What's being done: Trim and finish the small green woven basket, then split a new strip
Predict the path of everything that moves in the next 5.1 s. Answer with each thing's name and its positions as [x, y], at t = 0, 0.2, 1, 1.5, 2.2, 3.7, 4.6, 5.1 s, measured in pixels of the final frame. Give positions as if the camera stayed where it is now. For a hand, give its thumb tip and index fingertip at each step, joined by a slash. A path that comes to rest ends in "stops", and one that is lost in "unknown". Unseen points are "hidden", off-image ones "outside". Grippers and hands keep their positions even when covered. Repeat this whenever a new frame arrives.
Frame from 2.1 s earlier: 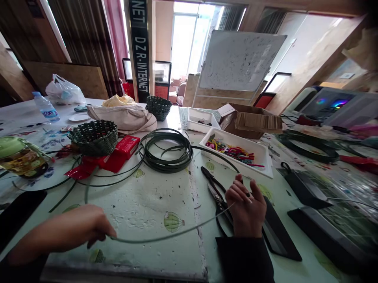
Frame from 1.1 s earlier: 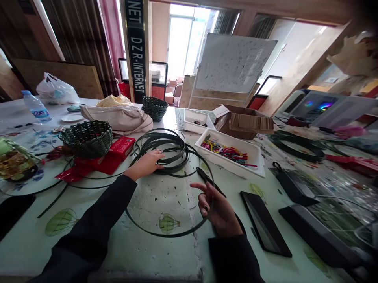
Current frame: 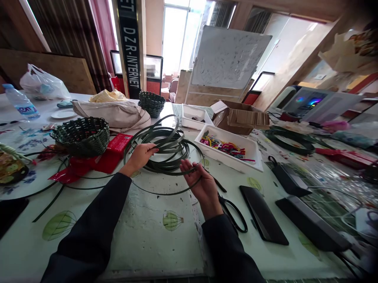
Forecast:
short looped green strip: [164, 169] [183, 184] [172, 163] [186, 165] [160, 122] [141, 230] [153, 201] [166, 209]
left hand: [160, 149]/[159, 152] [157, 145]/[156, 149] [172, 162]/[175, 166] [164, 181]/[170, 188] [144, 138]/[147, 133] [91, 169]/[108, 172] [130, 154]/[126, 169] [145, 161]/[152, 159]
right hand: [197, 162]/[199, 164] [250, 177]/[253, 191] [199, 170]/[200, 176] [235, 170]/[222, 172] [195, 170]/[189, 175] [196, 191]/[190, 190] [201, 185]/[198, 172] [204, 177]/[197, 177]

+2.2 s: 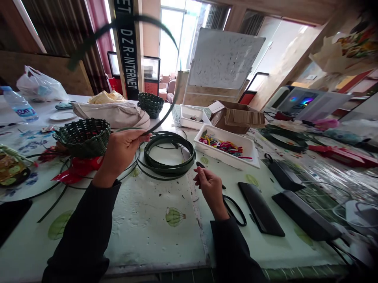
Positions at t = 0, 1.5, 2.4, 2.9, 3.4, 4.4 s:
short looped green strip: [162, 122] [150, 221] [159, 194] [170, 203] [176, 186] [228, 149]
left hand: [146, 137]/[150, 132] [98, 167]/[114, 170] [134, 153]/[131, 167] [149, 159]/[155, 157] unknown
right hand: [195, 167]/[190, 173] [197, 187]/[191, 187] [202, 181]/[199, 169] [204, 173]/[197, 174] [208, 171]/[201, 175] [253, 146]/[253, 145]

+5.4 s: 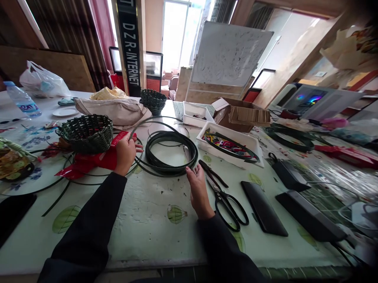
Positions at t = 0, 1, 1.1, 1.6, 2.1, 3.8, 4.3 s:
large coil of green strapping: [170, 153] [170, 153] [170, 153] [170, 153] [170, 153] [174, 159] [182, 148]
long looped green strip: [157, 130] [167, 150] [163, 149] [158, 155] [140, 151] hidden [117, 127]
right hand: [188, 166]/[195, 160] [197, 162]/[199, 156] [194, 165]/[197, 159] [196, 166]/[195, 161] [201, 153]/[202, 153] [167, 186]/[169, 177] [181, 176]/[182, 175]

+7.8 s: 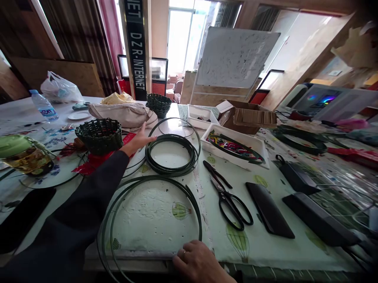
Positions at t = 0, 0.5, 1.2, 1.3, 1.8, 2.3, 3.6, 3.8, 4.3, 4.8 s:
long looped green strip: [151, 224] [153, 203] [171, 199] [171, 197] [169, 197] [172, 198] [171, 196] [171, 196] [168, 197] [168, 195]
black scissors: [231, 204] [231, 204] [231, 204] [231, 204] [231, 204] hidden [227, 204] [245, 203] [171, 156] [164, 172]
left hand: [156, 137]/[149, 125] [151, 124]/[152, 129] [147, 216]/[148, 201] [147, 200]/[149, 188] [154, 179]/[151, 157] [150, 193]/[154, 176] [149, 157]/[151, 150] [152, 152]/[152, 152] [148, 152]/[148, 159] [147, 147]/[147, 158]
right hand: [168, 264]/[180, 269] [170, 240]/[183, 231] [169, 242]/[168, 240] [171, 248]/[165, 238] [222, 187]/[224, 175] [181, 123]/[198, 106] [224, 202]/[235, 208] [233, 195]/[240, 202] [177, 141]/[167, 161] [166, 159]/[158, 181]

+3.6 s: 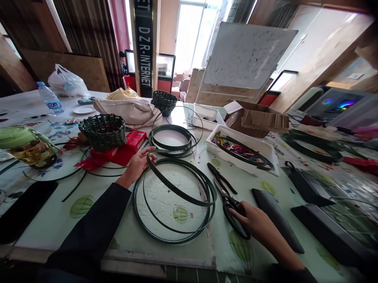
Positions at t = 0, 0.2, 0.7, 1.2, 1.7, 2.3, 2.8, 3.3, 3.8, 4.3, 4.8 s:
long looped green strip: [174, 199] [174, 199] [171, 199] [171, 197] [168, 197] [167, 196] [167, 197] [167, 197] [167, 196] [170, 199] [167, 187]
black scissors: [233, 211] [254, 212] [176, 157] [168, 172] [164, 172] [166, 172] [234, 198] [237, 212] stops
left hand: [153, 156]/[156, 149] [156, 151]/[156, 151] [152, 151]/[152, 157] [152, 146]/[151, 156] [153, 149]/[150, 159] [153, 148]/[151, 159] [148, 148]/[145, 158] [144, 150]/[147, 143] [152, 153]/[155, 147] [137, 156]/[138, 151] [138, 163]/[139, 161]
right hand: [229, 208]/[241, 216] [241, 202]/[247, 211] [184, 141]/[172, 162] [171, 159]/[161, 182] [166, 158]/[158, 179] [165, 156]/[163, 176] [224, 196]/[234, 208] [210, 213]/[210, 202] [169, 238]/[165, 228] [180, 240]/[172, 242] [193, 234]/[184, 230]

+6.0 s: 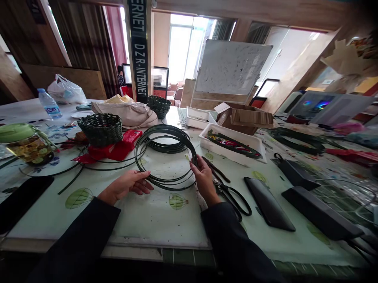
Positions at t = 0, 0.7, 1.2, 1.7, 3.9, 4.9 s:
long looped green strip: [166, 157] [173, 164] [166, 158] [166, 158] [162, 165] [164, 165]
black scissors: [230, 197] [230, 197] [230, 197] [230, 197] outside outside
left hand: [151, 171]/[152, 181] [159, 169]/[163, 166] [173, 183]/[171, 187] [169, 178]/[169, 176] [165, 197]/[165, 198] [167, 201]/[167, 201]
right hand: [191, 163]/[195, 153] [208, 153]/[207, 151] [188, 165]/[192, 145] [159, 199]/[159, 210] outside outside

